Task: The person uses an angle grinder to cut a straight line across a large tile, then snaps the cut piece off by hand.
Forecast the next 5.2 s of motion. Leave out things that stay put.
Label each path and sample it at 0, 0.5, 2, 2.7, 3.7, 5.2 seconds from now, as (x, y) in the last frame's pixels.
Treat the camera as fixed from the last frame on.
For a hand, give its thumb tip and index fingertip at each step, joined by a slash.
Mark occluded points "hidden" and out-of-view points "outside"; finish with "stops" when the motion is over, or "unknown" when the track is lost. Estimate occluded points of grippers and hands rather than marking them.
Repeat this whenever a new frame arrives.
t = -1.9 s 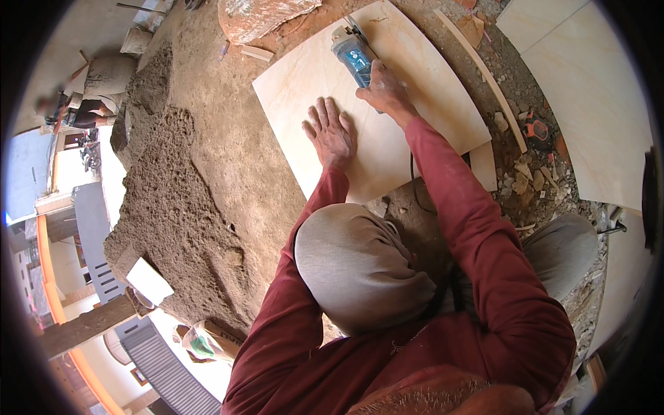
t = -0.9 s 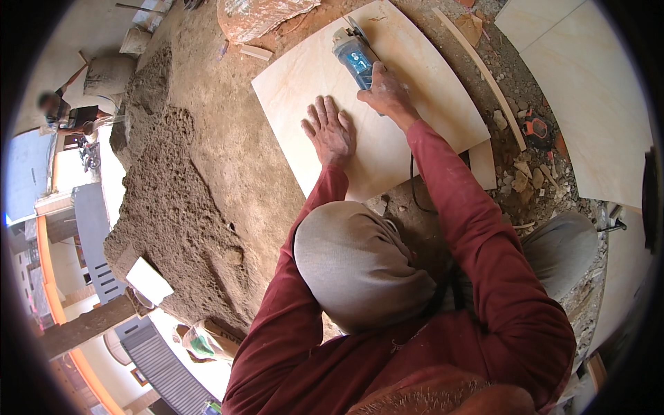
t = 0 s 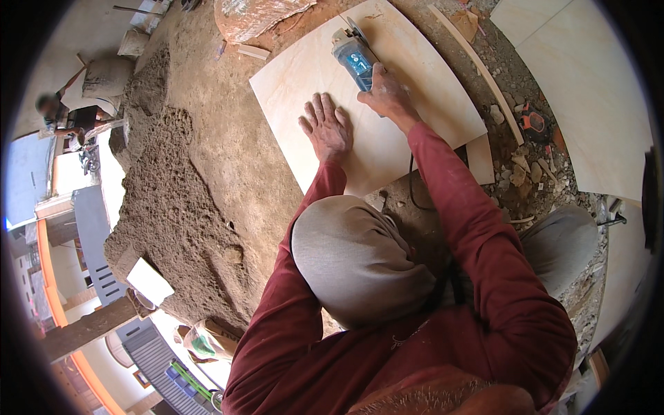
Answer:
blue angle grinder: (357, 62) (357, 63) (361, 71) (374, 67) (369, 78) (371, 81)
right hand: (362, 94)/(378, 72) (363, 95)/(379, 73) (368, 106)/(383, 84) (373, 100)/(389, 77) (376, 111)/(393, 85) (377, 116)/(391, 95)

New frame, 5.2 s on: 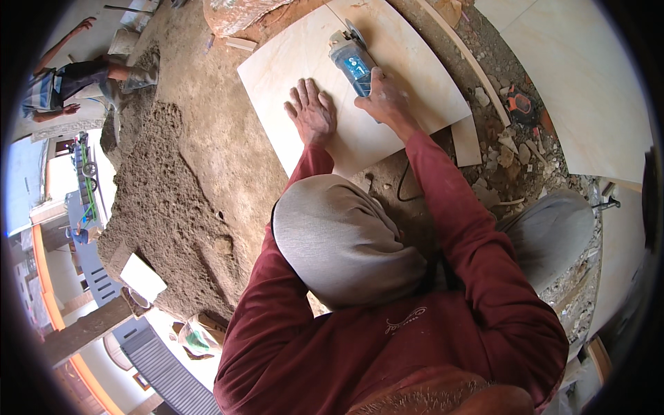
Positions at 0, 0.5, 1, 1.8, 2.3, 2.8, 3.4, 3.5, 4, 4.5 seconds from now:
blue angle grinder: (355, 65) (358, 70) (360, 69) (362, 75) (364, 78) (366, 80) (370, 89) (370, 91) (372, 93) (376, 96)
right hand: (361, 99)/(376, 79) (363, 105)/(378, 84) (365, 103)/(380, 83) (367, 111)/(382, 92) (367, 112)/(383, 93) (369, 115)/(385, 95) (374, 124)/(391, 101) (375, 126)/(392, 102) (376, 128)/(395, 100) (380, 132)/(397, 109)

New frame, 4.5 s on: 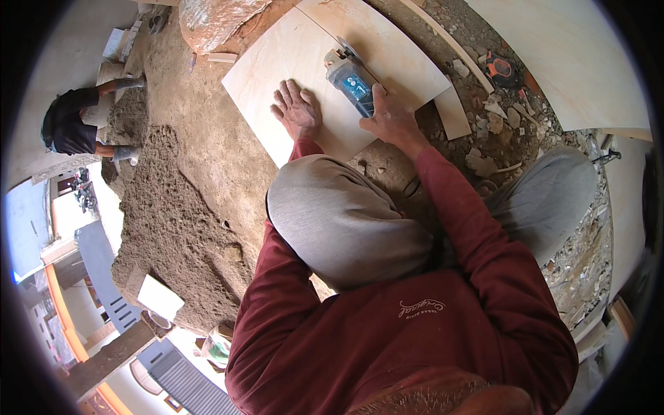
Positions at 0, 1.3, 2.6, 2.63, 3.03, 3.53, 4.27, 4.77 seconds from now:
blue angle grinder: (354, 85) (359, 94) (364, 98) (365, 97) (366, 100) (367, 104) (369, 105) (371, 110)
right hand: (363, 119)/(376, 94) (369, 130)/(384, 101) (373, 134)/(389, 106) (374, 134)/(389, 106) (375, 137)/(390, 104) (378, 141)/(393, 107) (380, 143)/(394, 110) (383, 150)/(398, 116)

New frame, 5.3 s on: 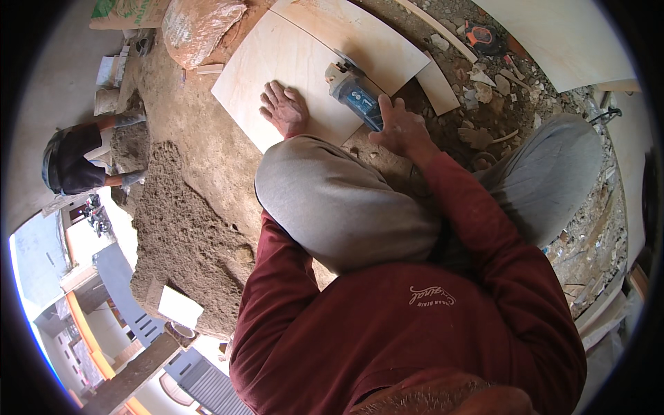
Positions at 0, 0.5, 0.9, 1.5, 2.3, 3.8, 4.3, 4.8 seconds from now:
blue angle grinder: (357, 98) (360, 102) (363, 105) (367, 108) (372, 112) (378, 117) stops
right hand: (374, 135)/(385, 99) (376, 140)/(387, 102) (381, 143)/(392, 111) (386, 147)/(396, 115) (390, 152)/(400, 118) (395, 158)/(405, 127) stops

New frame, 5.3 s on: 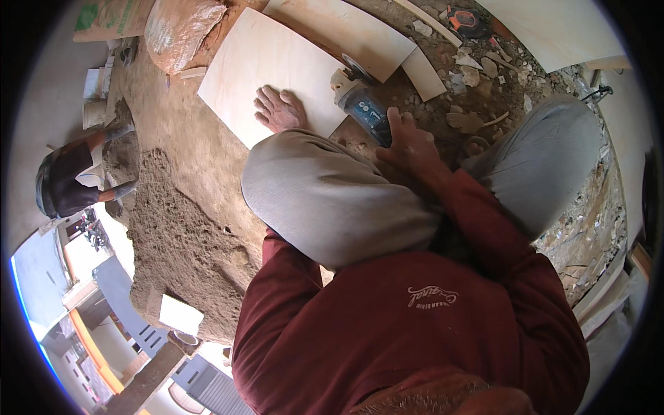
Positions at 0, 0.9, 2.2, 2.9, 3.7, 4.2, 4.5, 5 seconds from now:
blue angle grinder: (364, 109) (349, 101) (423, 1) outside outside (419, 0) stops
narrow cream tile piece: (349, 29) (349, 29) (349, 29) (349, 29) (349, 29) (349, 29) (312, 14) outside
left hand: (285, 91)/(264, 86) (323, 119)/(373, 109) (380, 167)/(385, 168) (377, 160)/(383, 163) (374, 162)/(380, 164) (375, 162)/(381, 164) (376, 164)/(382, 166) (371, 157)/(377, 159)
right hand: (381, 152)/(393, 111) (358, 148)/(362, 111) (438, 28)/(444, 5) (436, 2)/outside (430, 21)/outside (377, 24)/(381, 12) (354, 25)/(372, 12) outside

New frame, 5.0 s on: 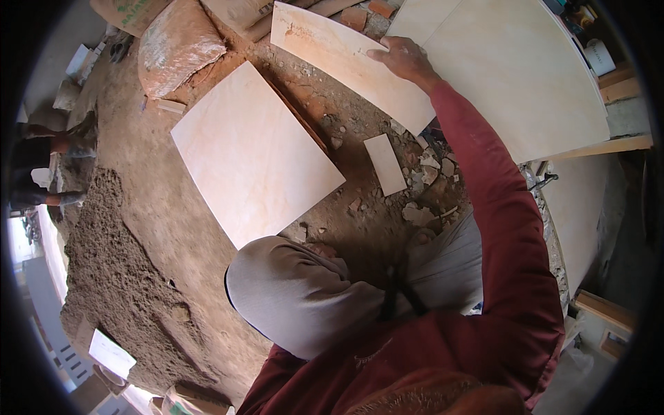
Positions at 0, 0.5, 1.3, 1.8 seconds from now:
narrow cream tile piece: (358, 62) (457, 76) (446, 86) (429, 82)
left hand: (325, 240)/(328, 241) (305, 236)/(311, 236) (237, 236)/(249, 232) (227, 244)/(239, 245)
right hand: (370, 53)/(383, 42) (474, 75)/(482, 71) (480, 90)/(485, 93) (423, 141)/(427, 130)

